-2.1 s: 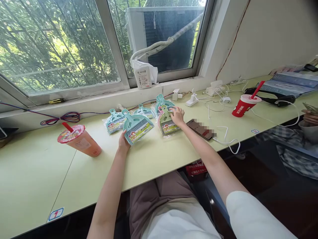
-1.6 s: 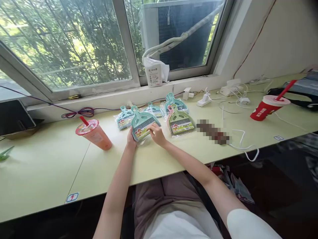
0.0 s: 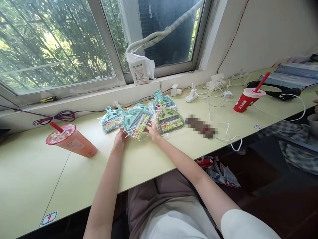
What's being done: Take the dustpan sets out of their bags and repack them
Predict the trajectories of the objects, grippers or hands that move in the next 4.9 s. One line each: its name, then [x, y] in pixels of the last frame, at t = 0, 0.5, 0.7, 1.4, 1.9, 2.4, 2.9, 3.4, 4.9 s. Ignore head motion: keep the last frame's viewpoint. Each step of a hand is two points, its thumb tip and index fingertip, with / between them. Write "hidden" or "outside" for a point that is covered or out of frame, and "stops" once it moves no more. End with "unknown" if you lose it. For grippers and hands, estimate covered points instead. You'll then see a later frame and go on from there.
teal dustpan: [136, 123] [132, 126] [132, 128] [136, 130] [140, 124] [143, 121] [142, 122] [141, 122] [112, 128]
teal hand brush: [135, 121] [131, 126] [131, 127] [135, 129] [139, 124] [142, 121] [141, 121] [140, 122] [138, 129]
yellow-green label card: [141, 126] [139, 129] [140, 130] [157, 155] stops
clear plastic bag: [135, 123] [127, 124] [121, 123] [115, 123] [112, 122] [97, 127] [97, 131] stops
left hand: [124, 127]/[126, 126] [113, 128]/[117, 124] [107, 130]/[111, 126] [105, 132]/[107, 130] [115, 127]/[116, 129] [106, 132]/[98, 131] [109, 131]/[113, 128] [115, 126]/[122, 124] [99, 134]/[106, 134]
right hand: [143, 124]/[145, 122] [141, 126]/[142, 123] [142, 126]/[141, 123] [146, 123]/[143, 123] [151, 120]/[147, 119] [155, 119]/[151, 117] [153, 120]/[150, 118] [152, 121]/[149, 119] [139, 129]/[135, 128]

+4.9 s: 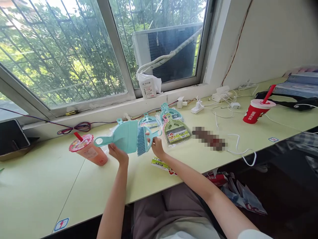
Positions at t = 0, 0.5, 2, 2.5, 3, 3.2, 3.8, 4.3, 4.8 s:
teal dustpan: [124, 137] [133, 138] [135, 147] [140, 144] [145, 144] stops
teal hand brush: [147, 139] [150, 145] [145, 147] [143, 142] stops
left hand: [113, 142]/[119, 142] [123, 138]/[123, 137] [131, 141]/[130, 138] [136, 138]/[134, 135] [142, 139]/[141, 136] [142, 139]/[143, 139] [141, 140]/[140, 139] [142, 141]/[140, 139] [142, 145]/[142, 142]
right hand: [147, 138]/[144, 138] [150, 138]/[152, 140] [149, 138]/[150, 137] [151, 136]/[151, 136] [149, 136]/[149, 130] [149, 138]/[147, 135] [148, 138]/[146, 134] [148, 139]/[146, 135] [150, 136]/[148, 133]

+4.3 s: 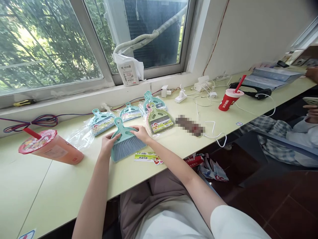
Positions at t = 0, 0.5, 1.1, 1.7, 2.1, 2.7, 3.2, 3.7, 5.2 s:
teal dustpan: [125, 140] [126, 139] [120, 133] [111, 130] [115, 129] [114, 126] [119, 126] [119, 129] [124, 128]
teal hand brush: [125, 137] [126, 136] [119, 132] [109, 128] [113, 128] [112, 125] [118, 125] [118, 128] [123, 128]
yellow-green label card: [148, 157] [148, 157] [152, 158] [122, 125] [126, 125] [124, 124] [125, 126] [125, 129] [129, 128]
left hand: [122, 134]/[121, 132] [123, 139]/[124, 135] [116, 135]/[115, 131] [112, 133]/[108, 132] [113, 130]/[111, 130] [116, 130]/[112, 127] [121, 131]/[117, 127] [121, 133]/[116, 129] [98, 137]/[95, 131]
right hand: [130, 132]/[127, 127] [132, 129]/[129, 125] [156, 163]/[149, 155] [121, 129]/[121, 129] [127, 127]/[128, 129] [127, 124]/[130, 128] [127, 127]/[129, 131] [126, 129]/[131, 125] [129, 132]/[130, 128]

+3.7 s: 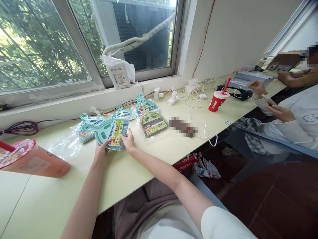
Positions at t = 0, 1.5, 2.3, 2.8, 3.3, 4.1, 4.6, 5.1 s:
teal dustpan: [111, 133] [117, 133] [112, 133] [117, 127] [117, 128] [112, 137] [112, 139] [116, 132]
teal hand brush: [110, 133] [115, 132] [110, 132] [116, 126] [116, 127] [110, 137] [110, 138] [114, 131]
yellow-green label card: [117, 133] [122, 132] [118, 133] [123, 128] [123, 129] [119, 135] [117, 137] [122, 132]
clear plastic bag: [68, 145] [68, 145] [70, 139] [83, 131] [90, 133] [88, 133] [84, 132] [95, 131]
left hand: [113, 138]/[108, 134] [88, 143]/[83, 137] [94, 144]/[86, 134] [87, 143]/[89, 136] [96, 141]/[97, 140] [83, 143]/[83, 142] [95, 140]/[99, 137] [91, 137]/[95, 133]
right hand: [118, 134]/[124, 129] [122, 136]/[123, 133] [118, 133]/[120, 132] [121, 129]/[124, 128] [122, 130]/[124, 128] [120, 137]/[121, 135] [119, 139]/[119, 135] [121, 137]/[122, 133]

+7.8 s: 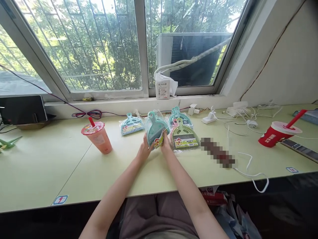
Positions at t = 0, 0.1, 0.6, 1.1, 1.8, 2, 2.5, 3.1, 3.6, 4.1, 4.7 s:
teal dustpan: [157, 129] [157, 128] [150, 128] [153, 129] [154, 130] [153, 128] [147, 135] [142, 138] [141, 138] [146, 133] [157, 128]
teal hand brush: [156, 127] [156, 126] [149, 126] [152, 127] [152, 128] [152, 127] [146, 134] [141, 136] [140, 136] [145, 131] [156, 126]
yellow-green label card: [158, 139] [158, 138] [153, 133] [155, 131] [153, 131] [154, 130] [148, 133] [145, 135] [145, 136] [148, 134] [158, 131]
clear plastic bag: [156, 126] [156, 126] [150, 126] [153, 127] [153, 128] [152, 127] [146, 134] [141, 138] [140, 137] [145, 133] [157, 128]
left hand: [155, 142]/[147, 130] [156, 143]/[147, 130] [145, 135]/[138, 127] [149, 137]/[140, 127] [147, 137]/[147, 134] [148, 138]/[149, 137] [144, 137]/[146, 131] [142, 138]/[144, 129] [141, 139]/[145, 128] [142, 136]/[138, 128] [153, 138]/[153, 134]
right hand: [164, 130]/[161, 131] [164, 130]/[162, 131] [156, 131]/[157, 129] [156, 132]/[160, 130] [153, 135]/[158, 132] [153, 135]/[158, 132] [148, 138]/[152, 133] [144, 141]/[148, 135] [144, 141]/[147, 134] [147, 137]/[151, 132] [158, 134]/[163, 131]

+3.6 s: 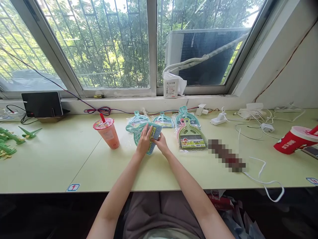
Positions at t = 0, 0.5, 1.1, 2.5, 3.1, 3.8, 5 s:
teal dustpan: [148, 136] [152, 132] [164, 127] [158, 126] [149, 127] [153, 130] [155, 128]
teal hand brush: [147, 134] [151, 130] [163, 125] [157, 124] [148, 126] [152, 128] [155, 126]
yellow-green label card: [152, 134] [154, 133] [165, 130] [160, 131] [150, 130] [155, 133] [155, 133]
clear plastic bag: [147, 135] [152, 131] [164, 127] [158, 127] [149, 128] [153, 131] [155, 128]
left hand: [148, 137]/[152, 126] [149, 134]/[146, 127] [159, 137]/[160, 133] [155, 134]/[154, 133] [141, 134]/[141, 132] [149, 139]/[149, 139] [148, 135]/[147, 131]
right hand: [150, 139]/[154, 133] [154, 136]/[158, 131] [164, 133]/[169, 130] [160, 134]/[164, 130] [163, 132]/[160, 128] [164, 131]/[163, 132] [164, 133]/[164, 131]

